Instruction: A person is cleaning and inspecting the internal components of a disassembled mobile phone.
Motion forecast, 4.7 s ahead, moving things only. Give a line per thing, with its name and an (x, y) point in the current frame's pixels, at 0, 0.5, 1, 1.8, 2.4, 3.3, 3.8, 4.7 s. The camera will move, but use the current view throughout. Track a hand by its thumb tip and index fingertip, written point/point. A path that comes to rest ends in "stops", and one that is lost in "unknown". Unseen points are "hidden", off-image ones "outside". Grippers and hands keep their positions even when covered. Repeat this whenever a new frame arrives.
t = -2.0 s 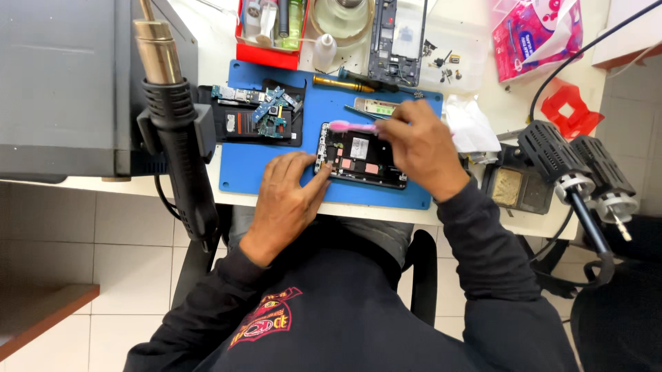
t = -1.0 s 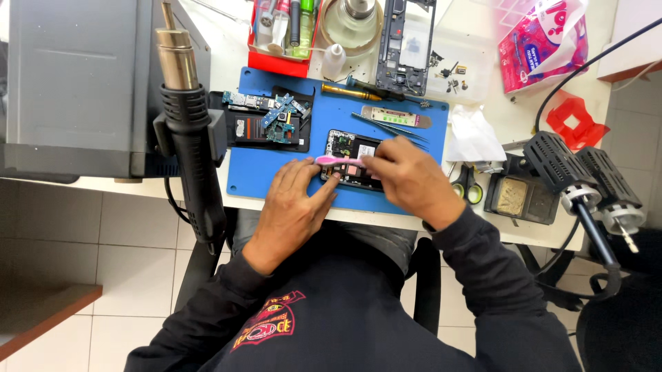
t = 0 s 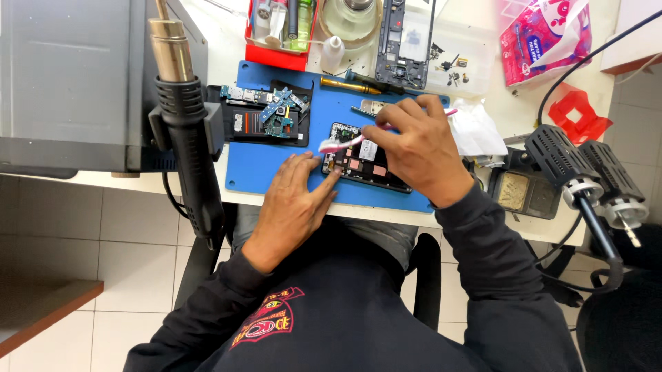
pink toothbrush: (379, 131) (375, 151) (372, 158) (388, 157) (393, 143) (387, 173) (401, 150) (423, 164)
right hand: (385, 126)/(370, 133) (375, 147)/(368, 156) (375, 154)/(369, 160) (392, 153)/(387, 161) (395, 145)/(392, 145) (389, 169)/(387, 172) (401, 151)/(399, 153) (422, 161)/(423, 166)

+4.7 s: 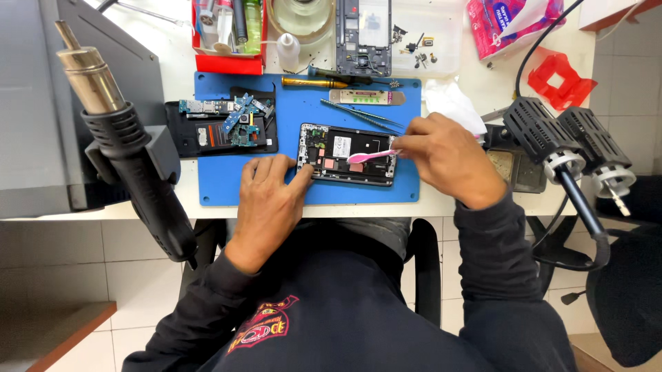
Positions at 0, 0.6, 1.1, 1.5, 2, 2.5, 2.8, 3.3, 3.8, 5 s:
pink toothbrush: (399, 152) (385, 168) (374, 173) (374, 174) (397, 178) (398, 178) (432, 163) (388, 138) (394, 130) (349, 124)
black phone display chassis with white label: (346, 155) (346, 156) (345, 155) (347, 155) (353, 154) (353, 156) (337, 162) (331, 160) (329, 159) (335, 157)
left hand: (307, 178)/(307, 172) (313, 178)/(309, 172) (314, 177)/(309, 170) (310, 177)/(306, 175) (335, 179)/(317, 166) (339, 183)/(317, 169) (322, 195)/(303, 177) (324, 192)/(317, 173) (319, 187)/(318, 173) (308, 187)/(325, 174)
right hand: (397, 148)/(400, 154) (387, 165)/(386, 168) (377, 170)/(375, 175) (377, 170)/(377, 177) (402, 173)/(396, 181) (403, 174)/(398, 181) (436, 164)/(430, 165) (394, 135)/(388, 138) (401, 125)/(397, 134) (354, 124)/(351, 125)

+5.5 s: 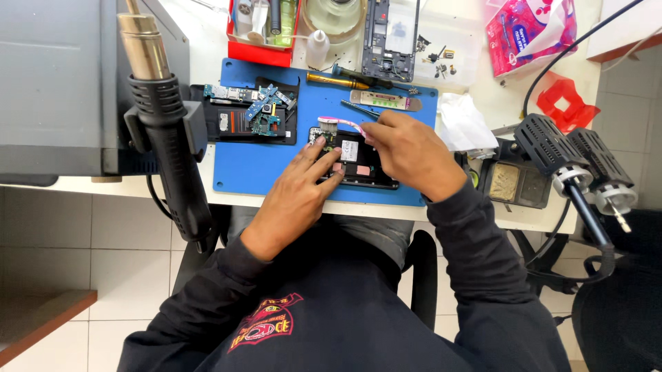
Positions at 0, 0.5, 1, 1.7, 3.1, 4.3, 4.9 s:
pink toothbrush: (366, 132) (370, 132) (371, 133) (365, 125) (371, 115) (393, 154) (401, 144)
black phone display chassis with white label: (354, 158) (355, 158) (354, 158) (354, 156) (355, 158) (357, 157) (349, 133)
left hand: (324, 183)/(342, 174) (325, 182)/(342, 173) (325, 181)/(342, 173) (325, 179)/(342, 172) (324, 178)/(327, 174) (325, 176)/(306, 157) (348, 165)/(348, 149)
right hand: (366, 136)/(363, 133) (372, 137)/(369, 133) (373, 138)/(367, 133) (367, 131)/(364, 127) (377, 117)/(373, 116) (377, 192)/(385, 137) (356, 188)/(394, 113)

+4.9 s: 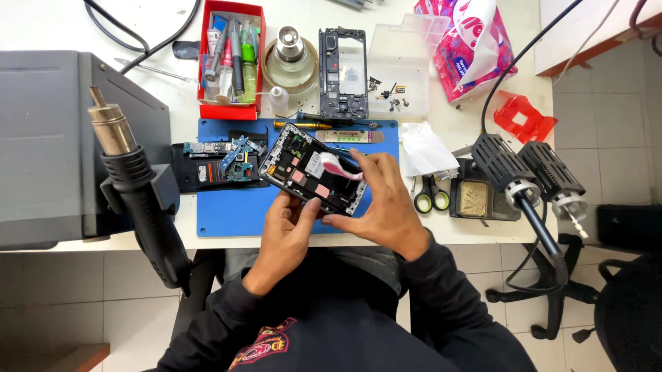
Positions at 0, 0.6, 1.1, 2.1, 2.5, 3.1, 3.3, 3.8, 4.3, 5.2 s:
pink toothbrush: (360, 177) (378, 182) (400, 173) (398, 138) (396, 141) (282, 147) (270, 144) (294, 136) (305, 139) (319, 138)
black phone display chassis with white label: (313, 172) (304, 158) (324, 139) (346, 91) (343, 82) stops
L-shaped phone motherboard: (221, 150) (221, 150) (221, 150) (221, 150) (221, 150) (221, 150) (221, 150) (226, 153) (224, 152) (271, 150)
small narrow blue circuit board: (235, 153) (235, 153) (235, 153) (235, 153) (235, 153) (235, 153) (232, 153) (245, 138) (255, 142) (233, 156)
left hand: (316, 201)/(316, 186) (296, 176)/(306, 173) (302, 166)/(311, 156) (330, 185)/(336, 174) (325, 186)/(330, 175) (281, 189)/(282, 201) (269, 191)/(272, 201) (246, 177)/(229, 168) (239, 173)/(208, 151) (236, 191)/(244, 161)
right hand: (324, 221)/(349, 150) (355, 184)/(352, 179) (371, 171)/(367, 169) (374, 125)/(373, 125) (372, 133)/(376, 124) (264, 156)/(266, 149) (253, 161)/(263, 150) (273, 144)/(280, 142) (283, 146)/(292, 144) (285, 147)/(285, 127)

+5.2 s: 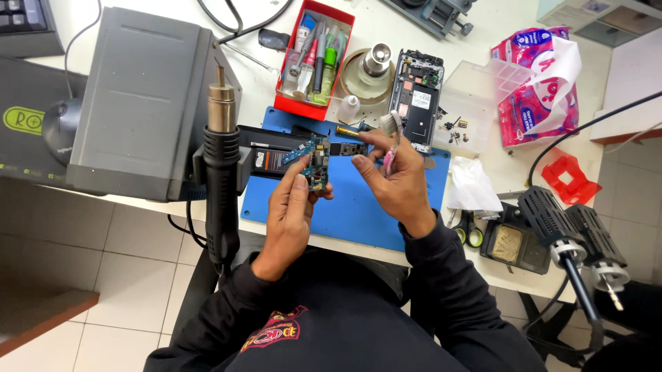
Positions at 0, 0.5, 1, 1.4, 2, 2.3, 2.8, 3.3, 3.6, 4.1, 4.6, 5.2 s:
pink toothbrush: (391, 155) (419, 165) (413, 165) (407, 171) (406, 173) (408, 171) (414, 170) (420, 168) (426, 164) (426, 162) (408, 165) (403, 162)
L-shaped phone motherboard: (333, 153) (364, 162) (361, 165) (355, 171) (355, 174) (355, 174) (359, 173) (366, 167) (373, 155) (371, 157) (354, 173) (351, 178)
left hand: (300, 185)/(311, 158) (332, 180)/(330, 154) (351, 168)/(352, 159) (344, 168)/(343, 166) (342, 170)/(341, 171) (339, 172)/(341, 174) (340, 178)/(335, 153) (330, 171)/(341, 169) (302, 154)/(308, 148) (322, 163)/(319, 172) (325, 165)/(351, 154) (325, 171)/(343, 171)
right hand: (357, 155)/(360, 137) (383, 169)/(386, 162) (383, 180)/(387, 166) (380, 183)/(382, 172) (378, 184)/(379, 173) (380, 186)/(381, 175) (384, 180)/(385, 170) (387, 173)/(388, 164) (395, 164)/(395, 155) (397, 163)/(393, 153) (377, 172)/(377, 157) (374, 163)/(377, 148)

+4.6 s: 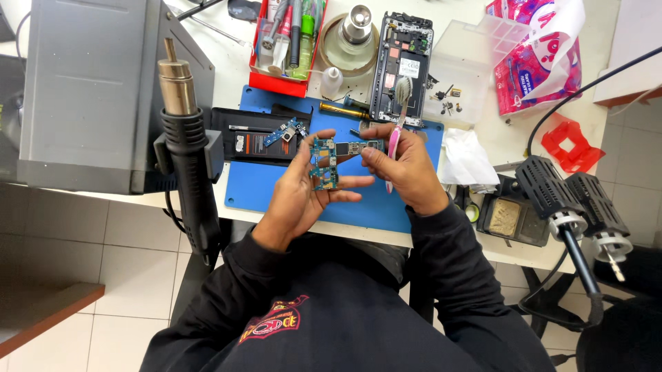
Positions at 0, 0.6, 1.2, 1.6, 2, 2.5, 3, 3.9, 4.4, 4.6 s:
pink toothbrush: (395, 138) (391, 136) (381, 139) (388, 143) (391, 130) (389, 114) (398, 79) (393, 80) (394, 76) (388, 76)
L-shaped phone motherboard: (340, 151) (338, 157) (344, 171) (321, 162) (322, 164) (330, 160) (336, 165) stops
left hand: (305, 143)/(333, 130) (307, 150)/(326, 149) (337, 167)/(338, 149) (315, 157)/(305, 121) (304, 159)/(306, 142) (318, 164)/(310, 149) (327, 169)/(322, 156) stops
right hand: (363, 147)/(362, 132) (359, 139)/(363, 122) (355, 145)/(354, 120) (364, 157)/(361, 146) (373, 146)/(373, 113) (388, 124)/(385, 104) (397, 100)/(395, 82) (397, 94)/(392, 75) (401, 92)/(394, 72) (394, 93)/(387, 74)

